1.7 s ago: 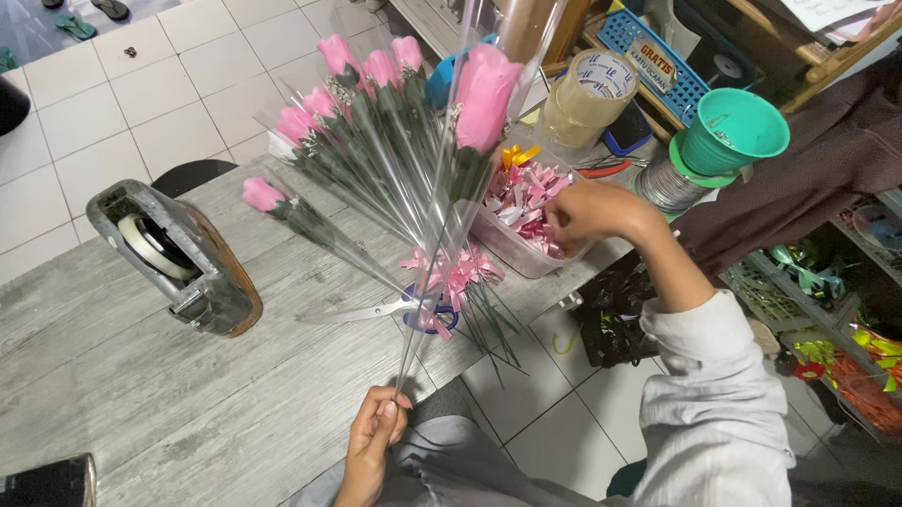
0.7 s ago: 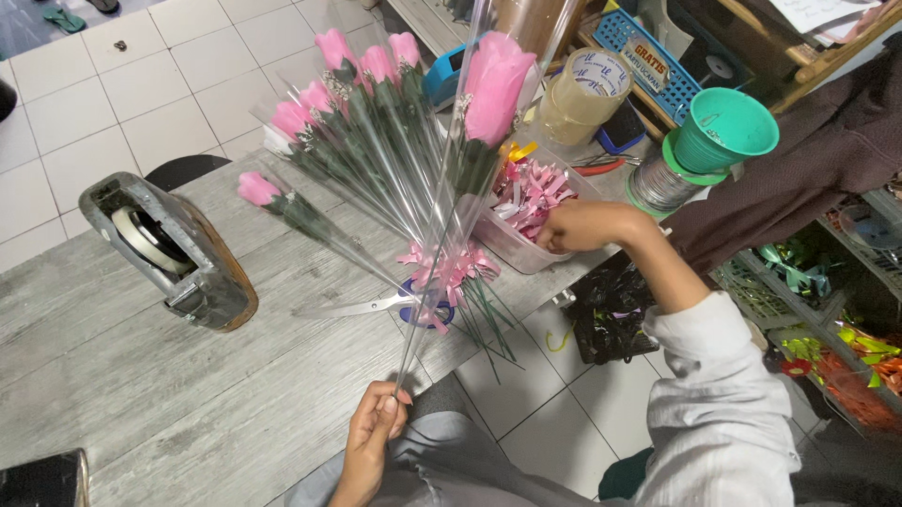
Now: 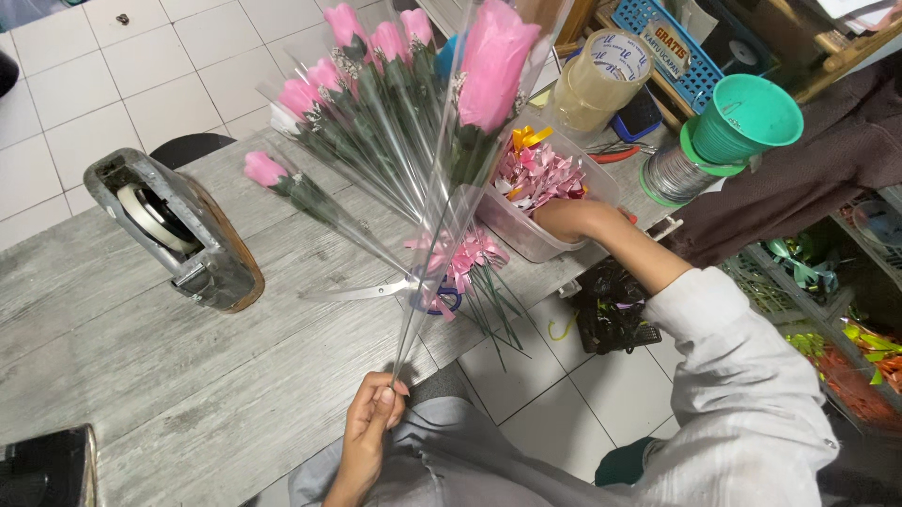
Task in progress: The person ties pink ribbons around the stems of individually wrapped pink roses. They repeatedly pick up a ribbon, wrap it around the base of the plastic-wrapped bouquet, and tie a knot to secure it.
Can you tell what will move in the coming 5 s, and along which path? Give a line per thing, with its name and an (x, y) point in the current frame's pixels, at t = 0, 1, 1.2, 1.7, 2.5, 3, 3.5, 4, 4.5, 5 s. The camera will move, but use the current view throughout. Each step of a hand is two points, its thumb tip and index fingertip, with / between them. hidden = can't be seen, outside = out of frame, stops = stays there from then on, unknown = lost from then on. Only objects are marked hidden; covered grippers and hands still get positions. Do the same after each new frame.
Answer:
pink rose in clear plastic sleeve: (455, 183) (450, 186) (450, 188) (432, 184) (430, 186) (437, 183) (436, 160) (274, 188) (98, 280) (86, 282)
small pink ribbon bow: hidden hidden hidden hidden hidden (565, 214) (560, 241) (431, 383) outside outside
left hand: (389, 392)/(405, 393) (390, 401)/(406, 402) (384, 403)/(400, 403) (379, 400)/(396, 400) (375, 403)/(391, 404) (377, 404)/(392, 405) (426, 369)/(423, 361) (393, 378)/(395, 371) (274, 457)/(282, 449) (256, 473)/(254, 467)
right hand: (562, 228)/(555, 241) (526, 228)/(534, 223) (522, 230)/(539, 232) (518, 239)/(525, 237) (561, 209)/(573, 208) (563, 200)/(565, 164) (578, 227)/(589, 208) (444, 373)/(445, 360) outside outside

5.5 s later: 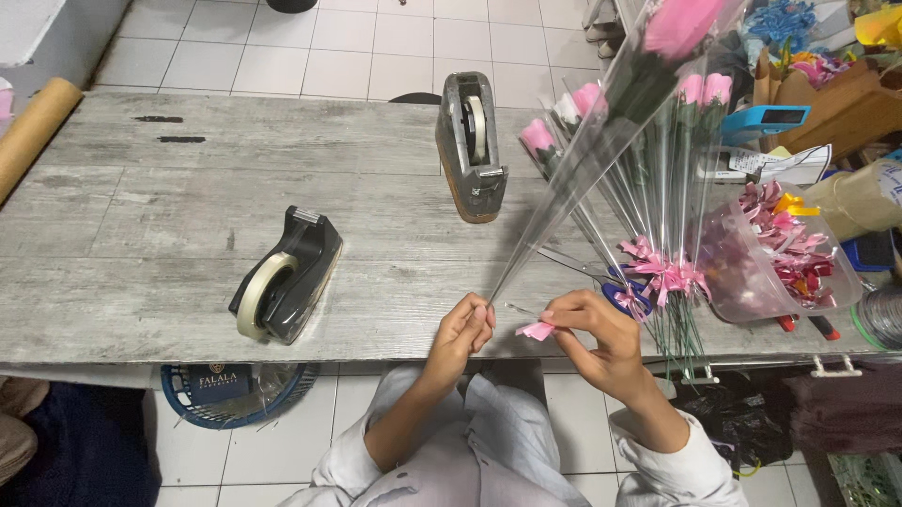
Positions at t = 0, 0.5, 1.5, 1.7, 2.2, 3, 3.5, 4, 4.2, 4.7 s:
pink rose in clear plastic sleeve: (589, 155) (579, 167) (644, 186) (676, 218) (699, 241) (674, 196) (557, 143) (635, 171) (599, 168) (612, 185)
small pink ribbon bow: (536, 330) (505, 314) (492, 330) (498, 334) (507, 337) (498, 323) (496, 317) (509, 335) (504, 343) (503, 350)
left hand: (481, 305)/(495, 322) (491, 315)/(508, 317) (493, 327)/(491, 345) (501, 333)/(506, 340) (513, 336)/(515, 351) (496, 318)/(505, 337) (488, 310)/(498, 334) (504, 331)/(509, 355) (498, 336)/(516, 355) (496, 344)/(501, 376)
right hand: (549, 324)/(546, 319) (509, 315)/(511, 306) (509, 337)/(506, 313) (507, 329)/(489, 317) (513, 339)/(508, 333) (505, 325)/(504, 321) (503, 318)/(502, 311) (515, 329)/(517, 340) (511, 345)/(513, 344) (507, 349)/(505, 361)

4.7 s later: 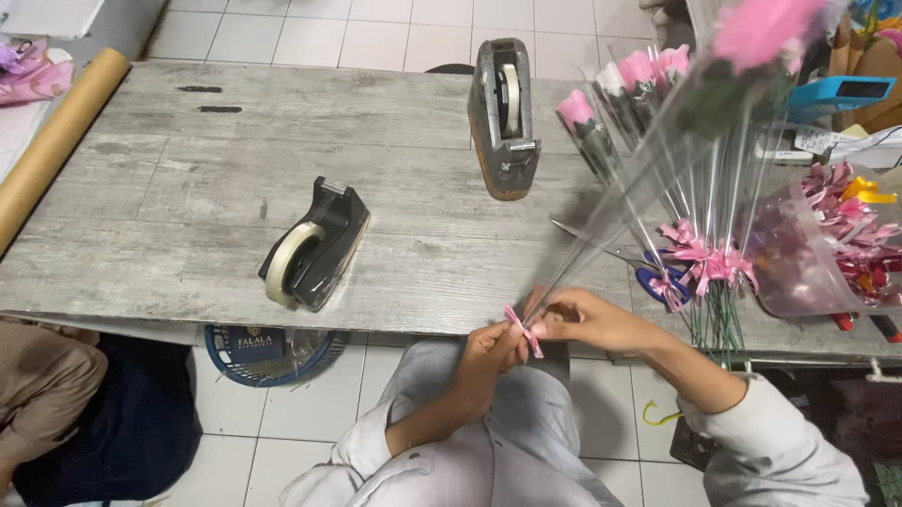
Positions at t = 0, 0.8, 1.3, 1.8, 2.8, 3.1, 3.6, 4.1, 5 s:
pink rose in clear plastic sleeve: (655, 162) (717, 198) (621, 156) (637, 160) (683, 184) (699, 198) (748, 186) (729, 190) (708, 140)
small pink ribbon bow: (526, 331) (525, 338) (528, 327) (531, 333) (551, 342) (562, 349) (598, 334) (656, 358) (691, 238)
left hand: (519, 324)/(523, 357) (527, 333)/(525, 364) (526, 325)/(529, 357) (529, 330)/(530, 365) (554, 347)/(551, 380) (560, 353)/(564, 389) (589, 357)/(583, 381) (651, 385)/(660, 395) (694, 313)/(671, 277)
right hand: (530, 331)/(527, 342) (532, 338)/(540, 335) (539, 331)/(539, 323) (533, 330)/(541, 331) (560, 350)/(559, 343) (568, 356)/(575, 360) (607, 335)/(606, 339) (665, 364)/(671, 354) (696, 250)/(706, 230)

